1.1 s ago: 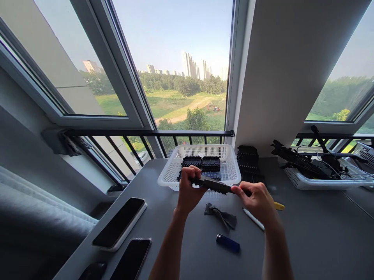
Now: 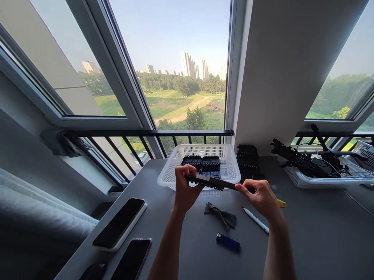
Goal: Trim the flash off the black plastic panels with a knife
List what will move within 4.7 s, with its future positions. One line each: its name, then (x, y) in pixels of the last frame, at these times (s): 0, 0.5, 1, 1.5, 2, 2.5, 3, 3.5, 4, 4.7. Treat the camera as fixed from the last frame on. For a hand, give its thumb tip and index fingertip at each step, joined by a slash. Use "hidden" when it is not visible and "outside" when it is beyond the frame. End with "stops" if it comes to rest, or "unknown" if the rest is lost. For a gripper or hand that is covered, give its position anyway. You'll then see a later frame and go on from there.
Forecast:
black plastic panel: (205, 182) (207, 181) (218, 187) (222, 190) (223, 191) (218, 186) (224, 172) (215, 177) (213, 177) (215, 179)
flat-bladed tool with black and yellow handle: (238, 187) (240, 185) (233, 180) (231, 180) (232, 180) (235, 180) (251, 180) (241, 172) (239, 184) (235, 186)
left hand: (203, 182)/(190, 176) (205, 181)/(190, 176) (217, 185)/(204, 178) (224, 188)/(214, 183) (223, 188)/(213, 183) (213, 183)/(208, 185) (221, 186)/(209, 159) (213, 177)/(207, 169) (209, 179)/(208, 172) (210, 181)/(211, 176)
right hand: (236, 187)/(241, 198) (239, 184)/(243, 195) (227, 187)/(231, 189) (222, 189)/(228, 188) (223, 189)/(229, 187) (230, 180)/(231, 181) (238, 174)/(241, 164) (238, 173)/(238, 172) (237, 181)/(243, 196) (234, 184)/(239, 194)

